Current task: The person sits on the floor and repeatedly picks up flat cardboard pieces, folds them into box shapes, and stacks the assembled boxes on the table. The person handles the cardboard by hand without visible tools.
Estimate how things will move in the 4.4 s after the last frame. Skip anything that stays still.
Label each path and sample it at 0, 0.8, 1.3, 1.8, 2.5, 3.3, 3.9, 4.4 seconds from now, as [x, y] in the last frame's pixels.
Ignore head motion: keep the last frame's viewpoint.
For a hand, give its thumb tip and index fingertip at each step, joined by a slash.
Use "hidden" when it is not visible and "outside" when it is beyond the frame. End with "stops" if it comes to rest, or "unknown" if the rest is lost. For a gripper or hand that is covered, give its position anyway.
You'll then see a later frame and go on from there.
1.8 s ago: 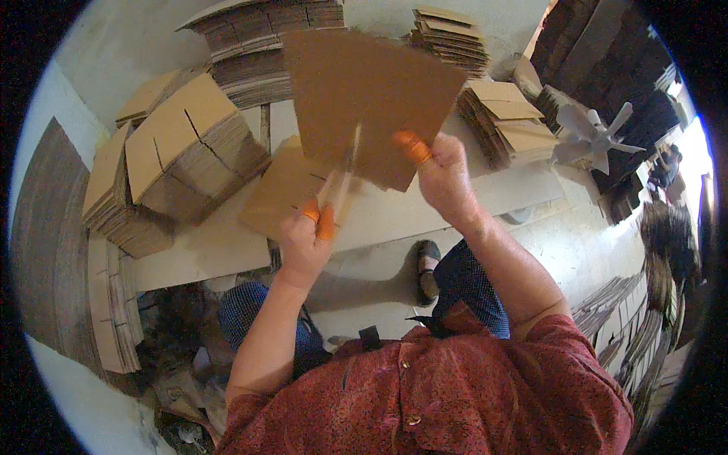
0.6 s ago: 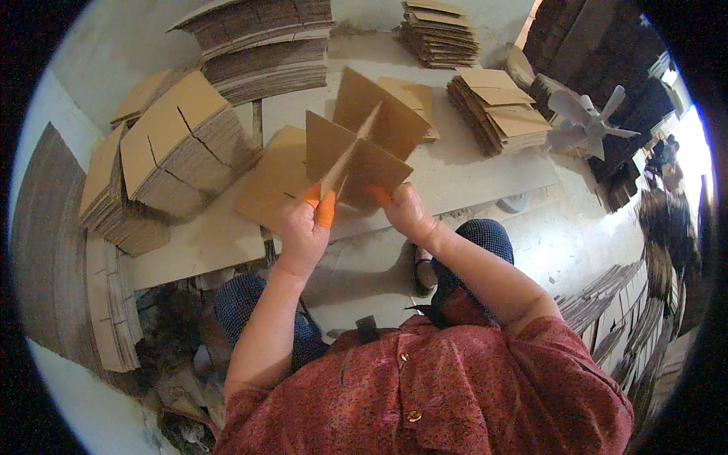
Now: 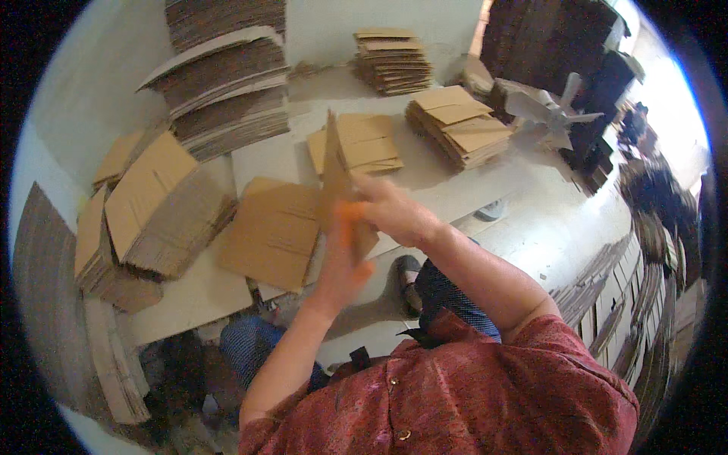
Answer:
single-slot cardboard sheet: [339, 188] [474, 125] [478, 135] stops
single-slot cardboard sheet: [399, 129] [455, 107] stops
single-slot cardboard sheet: [355, 148] [355, 148] [351, 145] [359, 151] [367, 180] [353, 173] [339, 191] [319, 179]
double-slot cardboard sheet: [271, 231] [271, 231] [271, 231] [271, 231] [269, 239] [315, 257] [302, 226] [290, 216]
left hand: [378, 259]/[349, 203] [350, 235]/[341, 209] [316, 163]/[308, 160] [332, 212]/[312, 199] [293, 275]/[278, 259] [321, 220]/[318, 217] [271, 186]/[292, 185] [295, 256]/[286, 245]
right hand: [343, 214]/[338, 188] [452, 143]/[447, 127] [396, 166]/[403, 142] [403, 183]/[398, 174] [397, 205]/[402, 207] [390, 210]/[395, 213] [369, 213]/[374, 214] [376, 150]/[393, 149]

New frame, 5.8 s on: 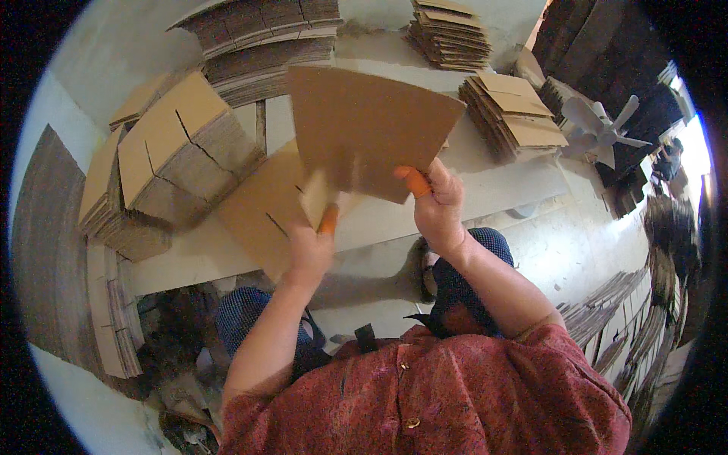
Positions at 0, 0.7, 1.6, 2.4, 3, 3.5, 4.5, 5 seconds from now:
single-slot cardboard sheet: hidden [407, 114] [427, 141] [448, 155] [548, 39] [510, 91] stops
double-slot cardboard sheet: [318, 199] [335, 201] [392, 177] hidden hidden hidden hidden hidden
single-slot cardboard sheet: [370, 127] [361, 144] [393, 180] [430, 195] [553, 54] [533, 128] stops
single-slot cardboard sheet: hidden hidden hidden [411, 116] [411, 116] [411, 116] [427, 134] [419, 158]
double-slot cardboard sheet: [264, 210] [264, 210] [264, 210] [264, 210] [264, 210] [264, 210] [264, 210] [295, 200]
left hand: [336, 203]/[327, 193] [346, 212]/[336, 193] [366, 213]/[363, 189] [433, 241]/[421, 188] [400, 247]/[389, 212] [406, 208]/[400, 177] [403, 162]/[418, 146] [309, 241]/[289, 213]
right hand: [403, 173]/[402, 161] [398, 182]/[399, 178] [409, 210]/[409, 189] [459, 175]/[453, 156] [556, 100]/[559, 67] [488, 120]/[498, 106] [449, 139]/[429, 145] [435, 176]/[430, 173]

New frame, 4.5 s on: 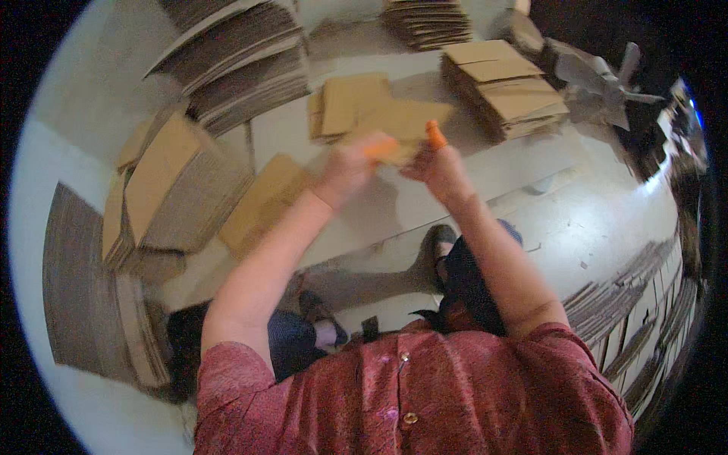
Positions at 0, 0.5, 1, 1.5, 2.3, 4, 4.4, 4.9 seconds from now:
single-slot cardboard sheet: [400, 127] [396, 154] [395, 145] [370, 152] [355, 159] hidden hidden [397, 143]
double-slot cardboard sheet: [264, 202] [277, 211] [281, 228] [313, 242] [332, 202] [339, 214] [340, 221] [359, 196]
single-slot cardboard sheet: [353, 100] [353, 100] [353, 100] [353, 100] [353, 100] [357, 106] [354, 141] [372, 190]
left hand: [380, 161]/[392, 142] [305, 249]/[284, 225] [282, 208]/[272, 211] [330, 203]/[327, 197] [337, 265]/[314, 220] [345, 227]/[332, 214] [351, 222]/[344, 211] [361, 227]/[336, 191]
right hand: [424, 129]/[407, 138] [415, 170]/[411, 168] [413, 190]/[405, 181] [393, 193]/[390, 192] [371, 190]/[381, 195] [411, 174]/[408, 161] [401, 197]/[399, 189] [420, 213]/[438, 178]

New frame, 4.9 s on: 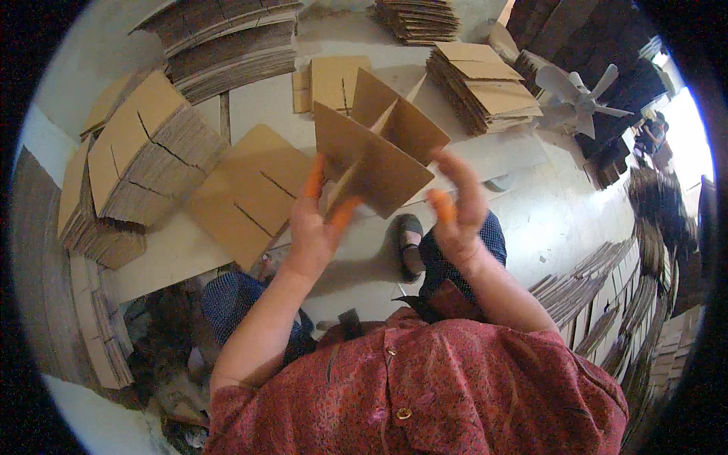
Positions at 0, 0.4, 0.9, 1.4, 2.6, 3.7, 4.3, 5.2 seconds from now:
single-slot cardboard sheet: [400, 117] [362, 130] hidden hidden [480, 62] stops
single-slot cardboard sheet: [370, 162] [373, 165] [383, 131] [397, 119] [508, 97] stops
single-slot cardboard sheet: [337, 82] [337, 82] [337, 82] [337, 82] [348, 75] [398, 127] [391, 122] [318, 120]
double-slot cardboard sheet: [250, 196] [250, 196] [250, 196] [250, 196] [250, 196] [267, 195] [302, 208] [277, 167]
left hand: [354, 200]/[327, 162] [398, 219]/[366, 155] [422, 228]/[400, 167] [404, 239]/[393, 196] [354, 107]/[347, 97] [287, 245]/[268, 211] [297, 171]/[290, 182] [288, 214]/[277, 196]
right hand: [421, 184]/[441, 152] [385, 163]/[384, 132] [408, 159]/[411, 123] [430, 143]/[424, 113] [403, 142]/[404, 140] [402, 147]/[398, 147] [386, 167]/[382, 164] [353, 149]/[359, 143]

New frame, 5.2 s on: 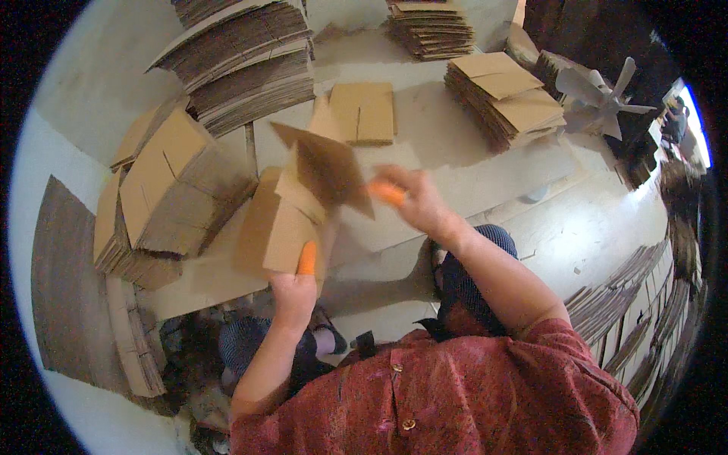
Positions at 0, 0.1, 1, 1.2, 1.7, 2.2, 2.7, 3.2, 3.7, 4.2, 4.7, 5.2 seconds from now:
single-slot cardboard sheet: [328, 166] [318, 152] [331, 152] [326, 159] [338, 157] [344, 154] [350, 152] [358, 149] [357, 158] [464, 91] [503, 71] [503, 75]
double-slot cardboard sheet: [295, 210] [293, 207] [304, 207] [301, 207] [315, 199] [328, 203] [325, 209] [345, 196] [370, 191] hidden hidden hidden
single-slot cardboard sheet: [363, 111] [363, 111] [395, 107] [389, 98] [411, 58] [328, 95] [345, 163] [336, 198] [354, 221] [440, 82] [529, 99] [534, 111]
left hand: [313, 247]/[302, 230] [307, 242]/[296, 225] [307, 243]/[297, 227] [305, 244]/[294, 229] [314, 236]/[305, 219] [325, 232]/[315, 215] [332, 229]/[323, 214] [348, 233]/[331, 212] [368, 264]/[328, 197] [408, 279]/[390, 221] [402, 263]/[396, 231] [400, 258]/[397, 238]
right hand: [373, 182]/[381, 173] [388, 142]/[404, 129] [419, 120]/[426, 118] [423, 100]/[428, 105] [450, 78]/[453, 76] [400, 172]/[407, 155] [398, 207]/[400, 198] [393, 222]/[399, 190] [401, 166]/[423, 119] [480, 144]/[478, 97] [482, 110]/[491, 89] [415, 122]/[423, 132]

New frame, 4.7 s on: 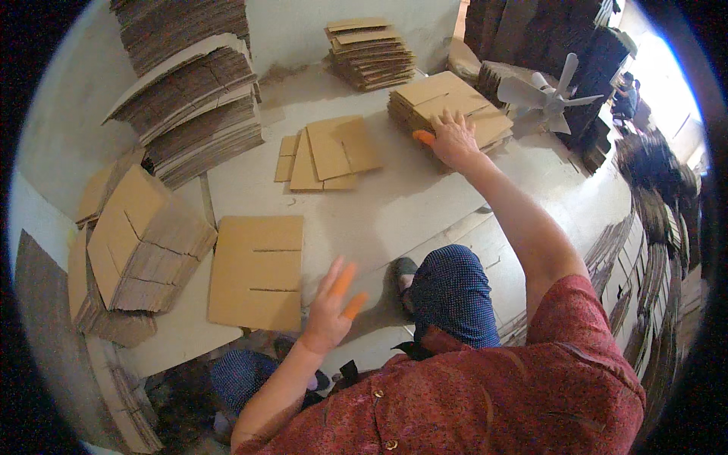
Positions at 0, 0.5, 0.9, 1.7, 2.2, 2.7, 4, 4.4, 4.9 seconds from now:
single-slot cardboard sheet: [344, 146] [334, 147] [344, 134] [345, 125] [346, 123] [352, 164] [285, 229] [261, 230] [271, 220]
double-slot cardboard sheet: [257, 272] [257, 272] [257, 272] [257, 272] [257, 272] [257, 277] [268, 320] [250, 290] [243, 264]
single-slot cardboard sheet: [305, 168] [305, 168] [305, 168] [297, 153] [270, 124] [277, 133] stops
left hand: [362, 297]/[351, 267] [360, 291]/[354, 273] [353, 284]/[351, 270] [291, 152]/[299, 159] [258, 153]/[273, 163] [298, 250]/[265, 234] [249, 235]/[256, 236] [284, 352]/[258, 304] [263, 309]/[247, 295]
right hand: [422, 135]/[429, 112] [359, 155]/[368, 163] [360, 160]/[364, 163] [371, 162]/[365, 163] [373, 159]/[367, 161] [370, 171]/[366, 171] [323, 244]/[325, 241] [293, 251]/[303, 249] [292, 127]/[316, 106]

